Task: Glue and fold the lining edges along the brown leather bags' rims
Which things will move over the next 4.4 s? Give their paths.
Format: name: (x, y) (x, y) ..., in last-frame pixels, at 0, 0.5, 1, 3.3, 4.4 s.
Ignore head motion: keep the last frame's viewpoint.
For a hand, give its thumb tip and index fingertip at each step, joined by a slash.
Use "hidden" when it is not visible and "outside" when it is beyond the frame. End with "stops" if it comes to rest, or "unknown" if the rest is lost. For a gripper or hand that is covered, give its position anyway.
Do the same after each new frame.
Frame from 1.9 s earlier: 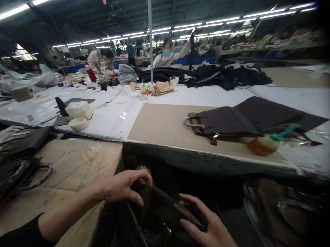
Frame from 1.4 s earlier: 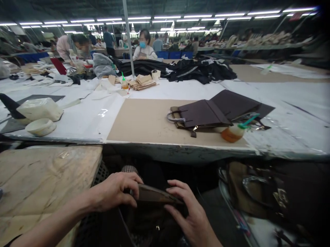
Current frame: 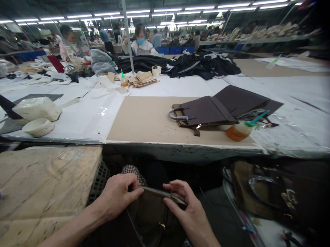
brown leather bag with olive lining: (152, 220) (154, 222) (152, 221) (123, 233) (127, 228)
left hand: (141, 188)/(133, 193) (141, 190)/(134, 195) (141, 190)/(134, 194) (125, 211)/(123, 192) (116, 209)/(121, 196)
right hand: (167, 197)/(169, 187) (168, 201)/(162, 191) (167, 200)/(163, 195) unknown

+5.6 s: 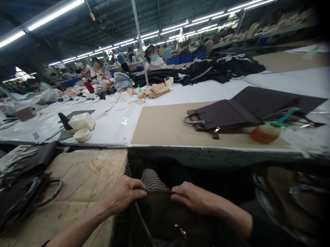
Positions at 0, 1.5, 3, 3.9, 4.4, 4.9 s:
brown leather bag with olive lining: (165, 221) (165, 220) (167, 231) (164, 218) (164, 227) (163, 234)
left hand: (145, 192)/(146, 196) (154, 207)/(153, 213) (142, 212)/(145, 214) (147, 196)/(149, 196) (148, 205)/(146, 204) (146, 211)/(144, 210)
right hand: (171, 195)/(179, 206) (161, 198)/(155, 196) (163, 207)/(159, 197) (163, 193)/(156, 188) (160, 195)/(158, 197) (161, 200)/(159, 201)

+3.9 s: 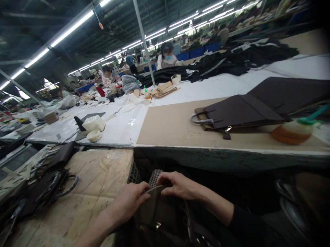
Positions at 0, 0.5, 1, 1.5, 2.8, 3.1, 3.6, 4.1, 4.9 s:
brown leather bag with olive lining: (164, 218) (164, 228) (162, 234) (161, 236) (161, 230) (160, 229) (160, 230) (160, 231) (165, 224)
left hand: (148, 196)/(151, 196) (149, 204)/(146, 203) (147, 210)/(144, 209) (147, 207)/(149, 206) (152, 201)/(150, 204) (151, 201)/(149, 203) (151, 210)/(154, 206) (151, 203)/(156, 207) (169, 198)/(167, 197)
right hand: (164, 194)/(158, 188) (161, 196)/(159, 197) (162, 200)/(160, 201) (166, 205)/(162, 205) (163, 199)/(162, 200) (163, 198)/(161, 199) (163, 205)/(153, 192) (164, 203)/(159, 208) (183, 235)/(179, 221)

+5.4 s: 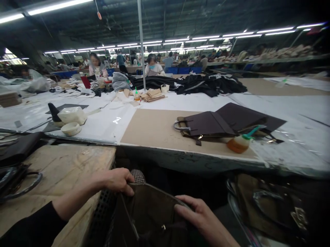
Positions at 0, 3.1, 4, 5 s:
brown leather bag with olive lining: (152, 217) (163, 191) (141, 207) (163, 188)
left hand: (131, 195)/(128, 195) (145, 179)/(148, 172) (127, 188)/(133, 185) (159, 173)/(160, 174)

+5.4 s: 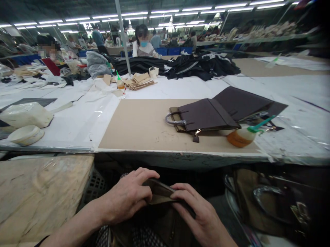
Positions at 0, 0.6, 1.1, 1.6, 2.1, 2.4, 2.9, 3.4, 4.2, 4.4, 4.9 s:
brown leather bag with olive lining: (155, 220) (155, 220) (151, 221) (150, 220) (156, 221) (157, 222) (156, 219) (156, 218) (150, 224) (147, 239) outside
left hand: (145, 199)/(149, 204) (152, 197)/(152, 202) (154, 208)/(148, 204) (152, 189)/(147, 192) (153, 189)/(149, 192) (153, 189)/(149, 192) (157, 187)/(152, 188) (156, 188)/(151, 189) (131, 213)/(136, 194) (117, 224)/(128, 212) (133, 242)/(128, 242)
right hand: (178, 203)/(172, 201) (180, 204)/(175, 198) (177, 204)/(172, 208) (174, 202)/(169, 200) (178, 201)/(170, 196) (177, 203)/(169, 200) (179, 204)/(174, 202) (179, 205)/(172, 201) (157, 206)/(162, 216) (159, 227)/(151, 222) (169, 246)/(141, 228)

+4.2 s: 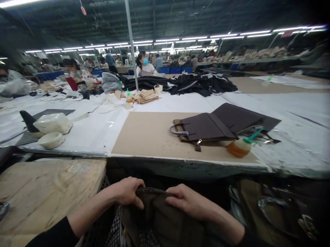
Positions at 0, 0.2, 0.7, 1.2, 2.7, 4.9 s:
brown leather bag with olive lining: (160, 218) (159, 227) outside outside outside (140, 244)
left hand: (143, 209)/(147, 194) (133, 215)/(140, 208) (148, 227)/(143, 231) (142, 235)/(134, 231) (137, 225)/(124, 233) (134, 236)/(139, 211)
right hand: (166, 202)/(170, 211) (169, 214)/(162, 213) (177, 233)/(153, 218) (152, 230)/(154, 231) (159, 223)/(172, 235) (150, 219)/(144, 201)

